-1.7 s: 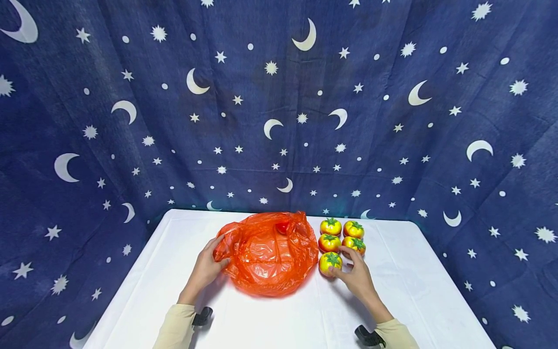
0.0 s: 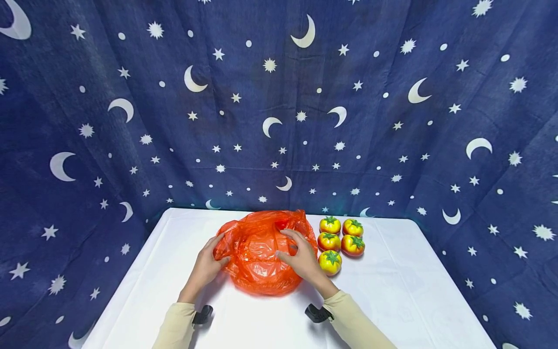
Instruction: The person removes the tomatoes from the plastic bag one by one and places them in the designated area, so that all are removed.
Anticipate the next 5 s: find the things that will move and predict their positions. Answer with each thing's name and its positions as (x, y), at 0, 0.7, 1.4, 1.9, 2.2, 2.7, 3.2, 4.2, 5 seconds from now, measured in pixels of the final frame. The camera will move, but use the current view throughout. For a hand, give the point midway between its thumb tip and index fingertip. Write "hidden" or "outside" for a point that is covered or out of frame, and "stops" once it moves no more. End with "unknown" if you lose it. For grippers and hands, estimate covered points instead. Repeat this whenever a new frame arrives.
right hand: (279, 243) (272, 231) (276, 226) (281, 223) (283, 222) (284, 220) (285, 221) (280, 225) (278, 224)

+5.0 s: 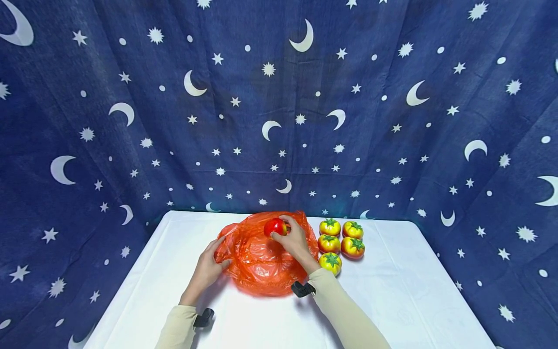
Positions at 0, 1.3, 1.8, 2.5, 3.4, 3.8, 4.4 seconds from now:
red and yellow tomato: (276, 229) (278, 238) (281, 241) (289, 239) (298, 241) (304, 241) (317, 245)
right hand: (277, 227) (278, 237) (280, 239) (287, 237) (296, 239) (304, 239) (316, 246)

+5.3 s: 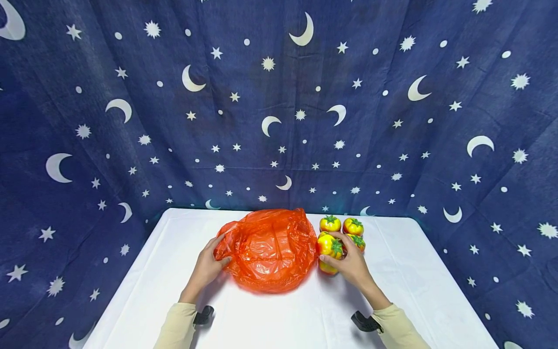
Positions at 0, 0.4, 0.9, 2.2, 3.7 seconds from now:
red and yellow tomato: (330, 246) (339, 251) (348, 256) (356, 265) (353, 263)
right hand: (327, 247) (337, 250) (348, 254) (358, 263) (362, 259)

